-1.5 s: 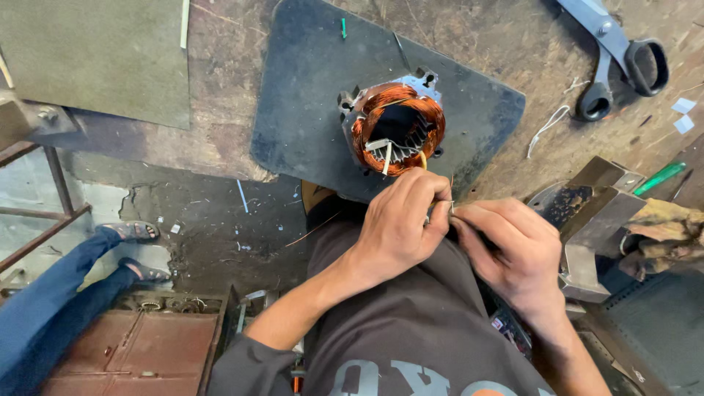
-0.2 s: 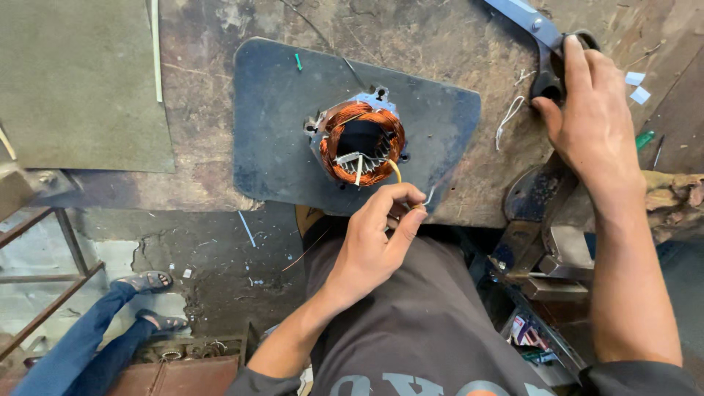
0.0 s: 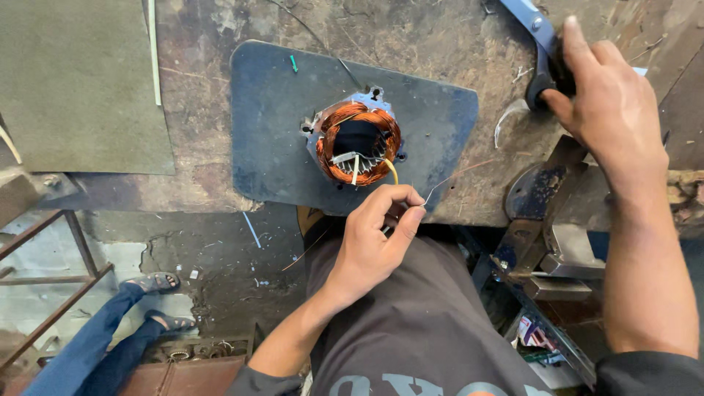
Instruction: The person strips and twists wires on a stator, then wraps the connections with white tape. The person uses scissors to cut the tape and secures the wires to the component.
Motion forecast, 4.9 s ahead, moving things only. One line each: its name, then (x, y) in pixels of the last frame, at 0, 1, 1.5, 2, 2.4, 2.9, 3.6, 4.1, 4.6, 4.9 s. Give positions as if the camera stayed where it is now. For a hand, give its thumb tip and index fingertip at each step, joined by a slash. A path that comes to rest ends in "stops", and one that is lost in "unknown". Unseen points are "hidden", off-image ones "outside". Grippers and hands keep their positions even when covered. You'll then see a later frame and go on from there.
black-handled scissors: (541, 31) (457, 230) (514, 101) (498, 91) stops
sheathed cable with colored lead wires: (414, 206) (417, 206) (419, 206) (424, 213) (418, 226) (408, 207) (413, 197) (417, 173) (412, 184) (411, 181)
left hand: (419, 212)/(414, 202) (425, 220)/(427, 204) (423, 213)/(422, 192) (422, 216)/(424, 204) (411, 212)/(404, 196) (387, 208)/(406, 192) (396, 192)/(409, 177) (404, 189)/(415, 168) (402, 175)/(404, 166) (397, 179)/(399, 170)
right hand: (553, 100)/(572, 25) (435, 279)/(462, 222) (481, 170)/(541, 107) (438, 217)/(435, 200) (417, 226)/(422, 206) (410, 214)/(419, 203) (402, 202)/(420, 163) (417, 185)/(429, 175) (418, 197)/(425, 183) (419, 190)/(428, 178)

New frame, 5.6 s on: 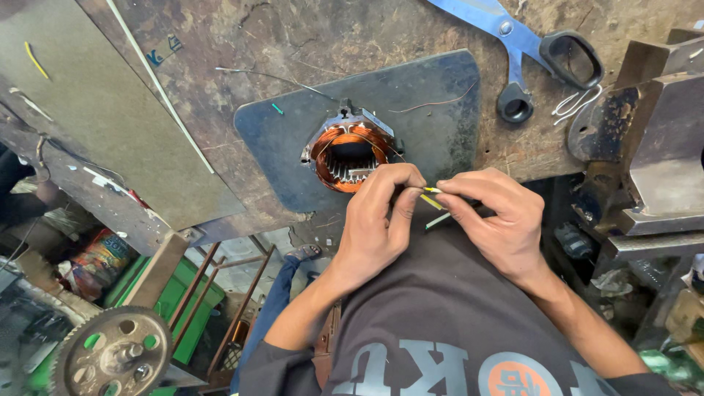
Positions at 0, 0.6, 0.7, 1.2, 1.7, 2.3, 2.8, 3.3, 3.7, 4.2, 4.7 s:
sheathed cable with colored lead wires: (429, 191) (427, 193) (460, 204) (463, 202) (484, 204) (458, 215) (402, 229) (387, 225) (358, 219) (336, 231) (366, 218)
white insulating sleeve: (439, 220) (439, 220) (439, 220) (439, 220) (439, 220) (452, 214) (409, 221) (403, 211) hidden hidden hidden
white insulating sleeve: hidden (430, 190) (440, 194) (430, 189) (444, 186) (425, 179) (381, 217) stops
thin copper lead wire: (363, 240) (363, 240) (363, 240) (363, 240) (363, 240) (363, 240) (363, 240) (363, 240) (363, 240) (353, 242) (427, 209)
left hand: (415, 189)/(414, 182) (415, 191)/(414, 180) (412, 190)/(412, 179) (414, 199)/(412, 177) (394, 211)/(394, 206) (424, 245)/(413, 233) (407, 241)/(381, 223) (379, 243)/(367, 234) (407, 259)/(395, 255) (406, 274)/(398, 265) (370, 231)/(371, 221)
right hand: (442, 198)/(447, 182) (439, 200)/(444, 181) (441, 203)/(447, 181) (445, 198)/(450, 180) (464, 194)/(453, 171) (449, 185)/(446, 163) (425, 228)/(396, 224) (402, 219)/(383, 219) (376, 246)/(345, 233) (361, 232)/(339, 221) (456, 252)/(426, 243)

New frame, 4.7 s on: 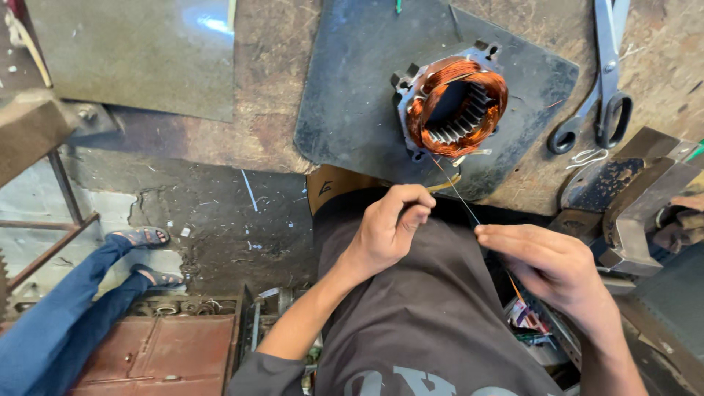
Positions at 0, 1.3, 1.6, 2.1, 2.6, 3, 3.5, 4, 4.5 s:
sheathed cable with colored lead wires: (427, 191) (439, 229) (442, 221) (463, 216) (455, 215) (478, 222) (485, 231) (430, 220) (447, 217)
white insulating sleeve: hidden hidden (424, 204) (434, 209) (448, 233) hidden hidden hidden hidden
thin copper lead wire: (468, 209) (456, 187) (463, 183) (461, 183) (460, 190) (458, 192) (466, 191) (463, 197) (525, 223)
left hand: (429, 207)/(428, 197) (394, 208)/(392, 191) (413, 207)/(402, 191) (419, 209)/(411, 193) (442, 239)/(426, 215) (467, 228)/(456, 215) (488, 239)/(463, 215) (501, 241)/(501, 226) (497, 238)/(506, 226)
right hand: (506, 258)/(490, 239) (454, 236)/(455, 220) (468, 224)/(472, 211) (468, 225)/(475, 215) (488, 220)/(475, 206) (504, 214)/(493, 206) (494, 250)/(495, 217) (574, 235)/(578, 209) (560, 231)/(561, 216)

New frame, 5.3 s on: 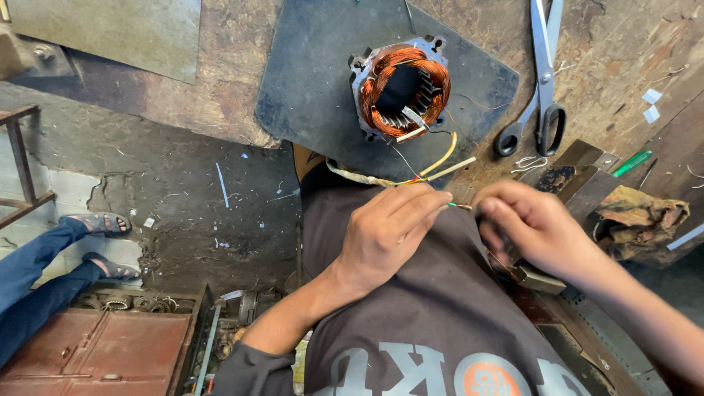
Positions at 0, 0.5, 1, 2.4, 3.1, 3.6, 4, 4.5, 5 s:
sheathed cable with colored lead wires: (380, 181) (385, 182) (382, 184) (392, 185) (381, 177) (419, 184) (419, 186) (418, 188) (400, 189)
white insulating sleeve: hidden hidden hidden (501, 192) (469, 188) (476, 190) (448, 199) (439, 196) hidden
thin copper lead wire: (466, 207) (460, 210) (459, 210) (402, 166) (392, 156) (388, 162) (387, 163) (391, 161) (396, 158)
left hand: (434, 212)/(444, 196) (435, 215)/(447, 197) (436, 214)/(446, 198) (450, 209)/(450, 199) (429, 196)/(428, 160) (417, 204)/(417, 188) (418, 204)/(411, 193) (412, 210)/(409, 196) (427, 214)/(428, 194)
right hand: (479, 216)/(475, 202) (469, 215)/(467, 211) (472, 217)/(468, 205) (503, 196)/(499, 185) (466, 196)/(471, 177) (464, 197)/(472, 179) (441, 205)/(445, 188) (445, 203)/(444, 181) (455, 215)/(459, 200)

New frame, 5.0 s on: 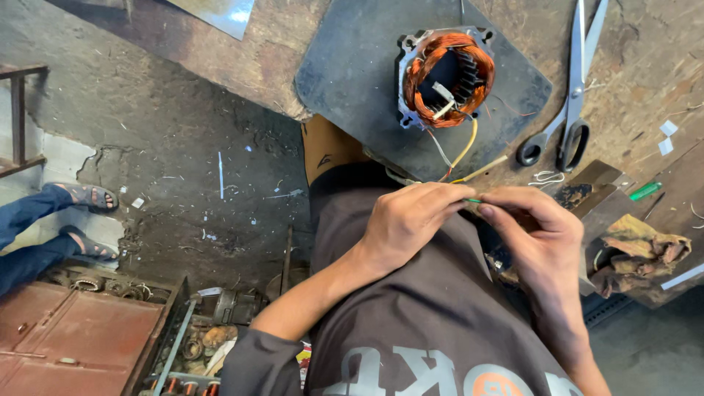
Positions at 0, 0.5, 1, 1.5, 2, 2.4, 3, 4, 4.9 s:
stator with copper windings: (447, 78) (438, 66) (441, 70) (444, 70) (442, 61) (443, 57) (438, 54) stops
sheathed cable with colored lead wires: (435, 181) (396, 159) (424, 146) (424, 139) (420, 134) (413, 126) (416, 125) (399, 121) (407, 121)
thin copper lead wire: (439, 148) (426, 126) (418, 124) (425, 129) (430, 133) (429, 126) (421, 118) (417, 117) (414, 113)
left hand: (460, 208)/(468, 187) (427, 215)/(440, 205) (420, 148)/(418, 130) (425, 135)/(417, 111) (423, 121)/(421, 105) (416, 119)/(415, 104) (414, 117)/(413, 105) (408, 109)/(407, 97) (410, 120)/(410, 107)
right hand: (486, 214)/(490, 199) (433, 155)/(445, 123) (446, 154)/(443, 145) (439, 152)/(437, 146) (437, 152)/(441, 137) (439, 147)/(441, 123) (431, 138)/(434, 116) (433, 145)/(430, 121) (430, 121)/(418, 93)

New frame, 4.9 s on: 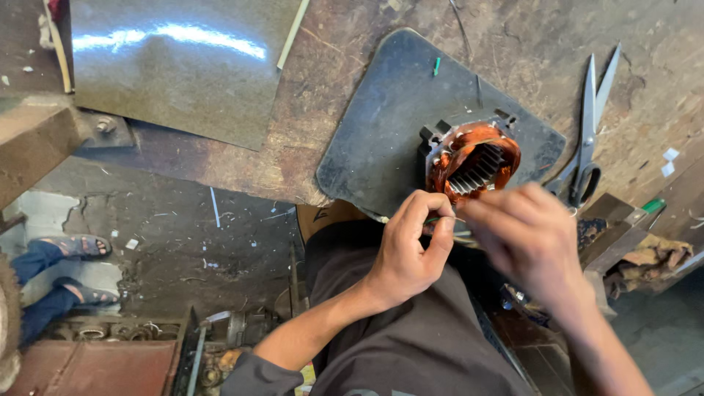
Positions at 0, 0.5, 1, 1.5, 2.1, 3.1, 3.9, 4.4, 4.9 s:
sheathed cable with colored lead wires: (449, 225) (460, 229) (463, 230) (459, 225) (458, 228) (450, 223) (450, 224) (453, 226) (460, 226)
right hand: (472, 226)/(461, 205) (478, 226)/(474, 207) (480, 239)/(481, 222) (476, 223)/(473, 207) (473, 230)/(469, 212) (474, 237)/(468, 217) (476, 231)/(473, 215) (475, 226)/(473, 209) (472, 221)/(477, 209)

